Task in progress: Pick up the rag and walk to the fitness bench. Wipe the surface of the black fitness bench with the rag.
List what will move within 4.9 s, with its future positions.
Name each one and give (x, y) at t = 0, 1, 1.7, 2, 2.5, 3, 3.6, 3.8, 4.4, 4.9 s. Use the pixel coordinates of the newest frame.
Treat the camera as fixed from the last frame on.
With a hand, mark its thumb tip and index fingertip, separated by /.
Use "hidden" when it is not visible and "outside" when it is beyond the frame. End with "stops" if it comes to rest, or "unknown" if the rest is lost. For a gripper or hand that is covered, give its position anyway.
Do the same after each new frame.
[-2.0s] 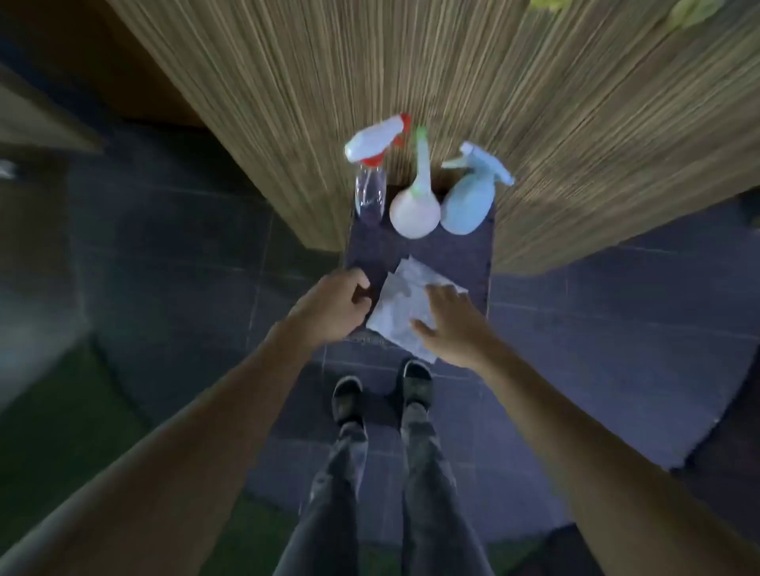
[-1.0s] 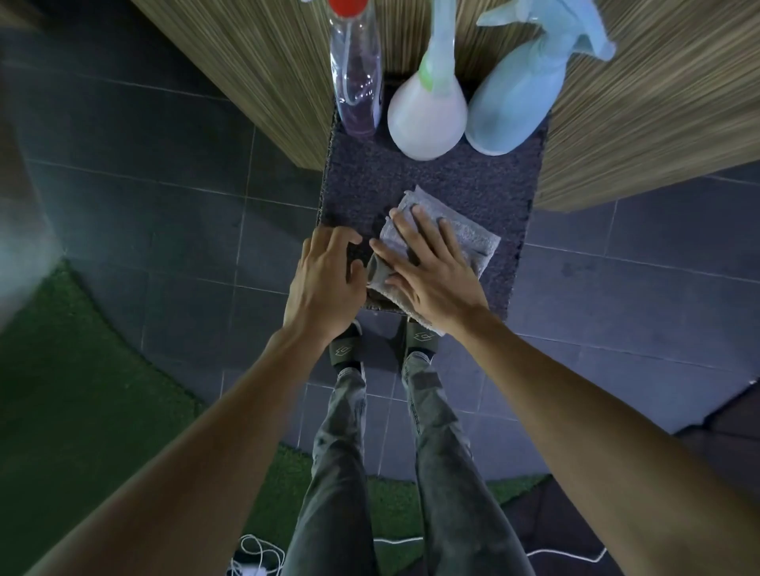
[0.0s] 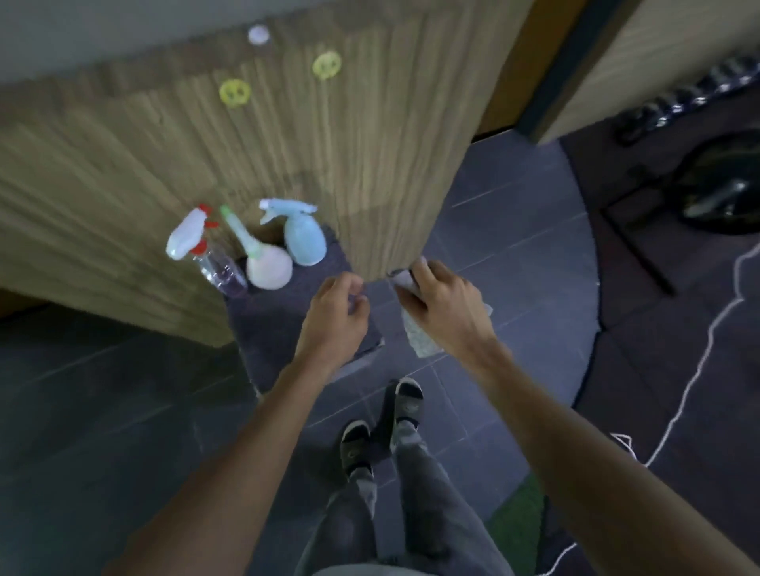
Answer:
light grey rag: (427, 318) outside outside outside outside outside outside outside outside outside
left hand: (361, 299)/(363, 289) outside outside outside outside outside outside outside outside outside
right hand: (402, 287)/(417, 273) outside outside outside outside outside outside outside outside outside

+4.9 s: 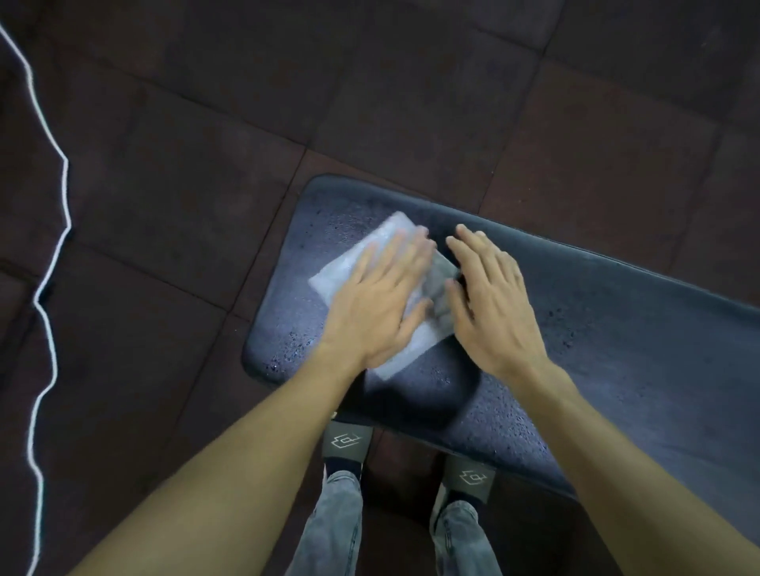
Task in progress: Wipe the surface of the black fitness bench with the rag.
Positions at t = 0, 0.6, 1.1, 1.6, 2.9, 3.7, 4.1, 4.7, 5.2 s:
light grey rag: (386, 295) (405, 306) (400, 246) (557, 326) outside outside outside outside outside
left hand: (421, 297)/(417, 243) (384, 279)/(376, 229) (320, 234)/(307, 191) (388, 226)/(371, 178) (641, 288)/(634, 239) outside outside outside outside
right hand: (454, 281)/(454, 242) (441, 254)/(461, 214) (354, 227)/(370, 179) (521, 288)/(576, 260) outside outside outside outside outside

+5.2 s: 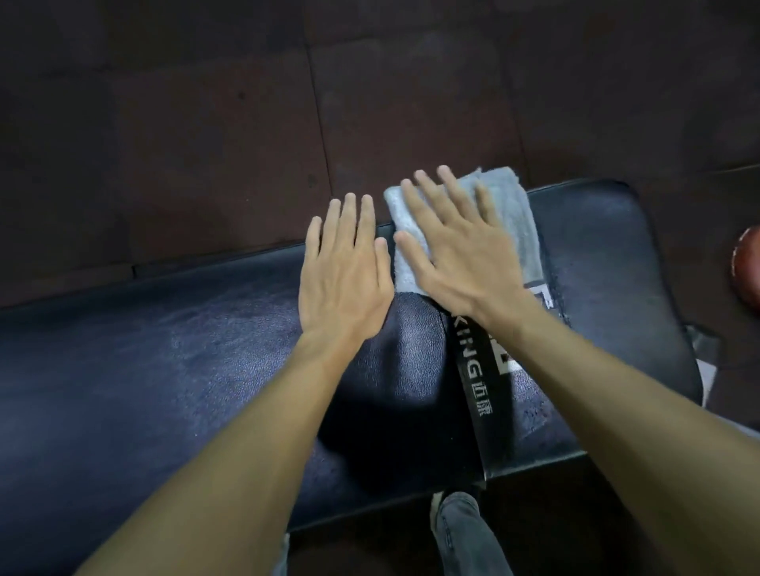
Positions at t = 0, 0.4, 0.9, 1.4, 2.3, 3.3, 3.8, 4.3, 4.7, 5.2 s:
light grey rag: (469, 232) (467, 246) (595, 242) (623, 220) (662, 357) (618, 381) (561, 394) (578, 261) (551, 414) (441, 424)
left hand: (376, 238)/(359, 198) (374, 240)/(355, 202) (481, 225)/(462, 178) (514, 221)/(481, 180) (514, 224)/(484, 179) (504, 267)/(492, 208) (619, 385)/(592, 318) (620, 241)/(574, 193) (583, 388)/(537, 338) (460, 396)/(419, 348)
right hand: (406, 229)/(417, 179) (413, 240)/(420, 194) (552, 215)/(570, 171) (587, 194)/(594, 153) (616, 341)/(617, 286) (571, 354)/(590, 302) (706, 367)/(708, 332) (673, 345)/(682, 294) (614, 305)/(611, 252) (592, 320)/(592, 262)

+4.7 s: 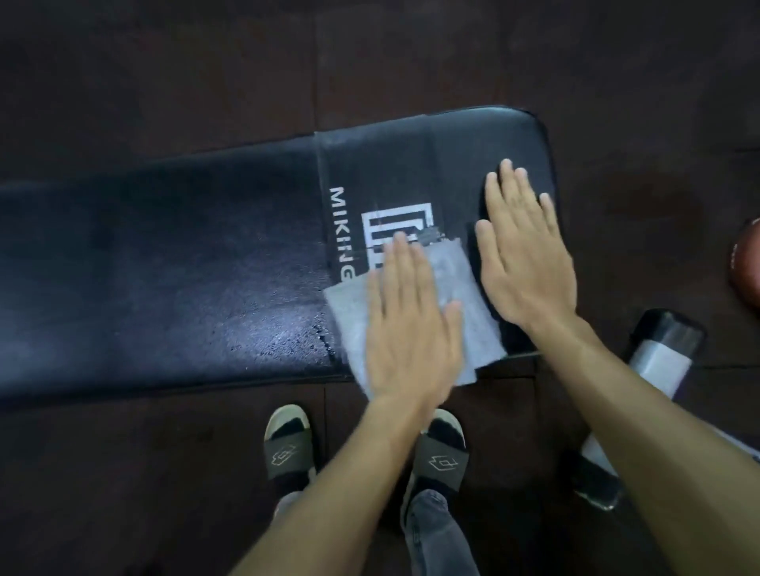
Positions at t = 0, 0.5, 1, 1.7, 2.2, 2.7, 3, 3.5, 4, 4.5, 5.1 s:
light grey rag: (413, 318) (311, 315) (328, 255) (147, 321) (91, 348) outside (6, 369) outside outside outside outside
left hand: (448, 298)/(408, 245) (330, 290)/(299, 242) (356, 231)/(328, 181) (168, 301)/(149, 250) (108, 323)/(74, 278) outside (23, 344)/outside outside outside outside outside
right hand: (488, 221)/(499, 173) (461, 231)/(477, 180) (394, 252)/(399, 205) (191, 248)/(198, 204) (173, 252)/(174, 201) (167, 256)/(169, 205) (113, 273)/(117, 224) outside outside outside outside

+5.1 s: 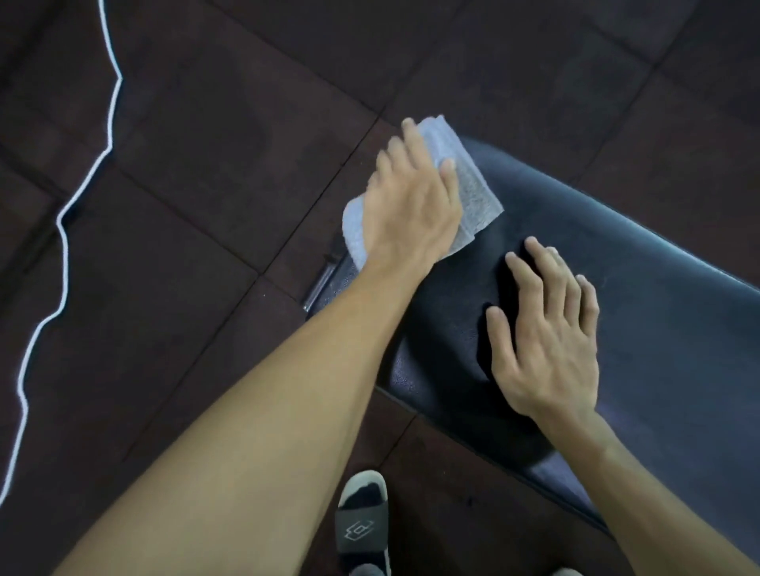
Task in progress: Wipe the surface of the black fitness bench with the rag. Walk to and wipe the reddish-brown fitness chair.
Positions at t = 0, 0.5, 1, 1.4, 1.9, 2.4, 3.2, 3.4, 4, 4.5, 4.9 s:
light grey rag: (423, 196) (396, 302) (578, 430) (593, 500) (584, 542) hidden hidden hidden hidden hidden hidden
left hand: (442, 163)/(400, 127) (436, 282)/(400, 224) (634, 424)/(601, 355) (628, 575)/(650, 467) (566, 567)/(620, 522) unknown
right hand: (500, 308)/(520, 257) (530, 315)/(540, 265) (735, 473)/(715, 426) (759, 511)/(739, 461) outside unknown

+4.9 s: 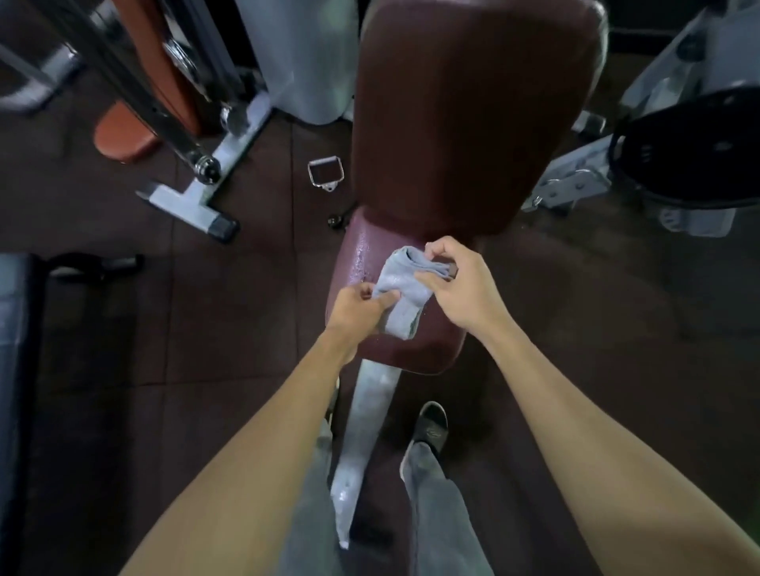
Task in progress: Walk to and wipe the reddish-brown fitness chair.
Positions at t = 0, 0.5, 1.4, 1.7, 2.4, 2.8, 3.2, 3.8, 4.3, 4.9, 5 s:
light grey rag: (407, 289) (366, 301) (378, 271) (391, 251) (376, 234) (395, 239) (436, 283) (451, 254) (419, 287) (447, 302) (447, 279)
left hand: (398, 296)/(391, 302) (341, 280)/(337, 272) (384, 290)/(387, 262) (408, 264)/(396, 237) (348, 244)/(345, 223) (357, 242)/(352, 220) (381, 242)/(377, 217) (382, 242)/(378, 219) (381, 244)/(377, 219) (377, 251)/(375, 228) (372, 257)/(373, 234)
right hand: (420, 275)/(427, 265) (384, 324)/(372, 313) (425, 276)/(429, 256) (434, 273)/(438, 258) (359, 237)/(368, 211) (383, 237)/(391, 215) (419, 291)/(437, 266) (437, 249)/(452, 230) (407, 298)/(416, 272) (436, 311)/(442, 284) (432, 286)/(443, 258)

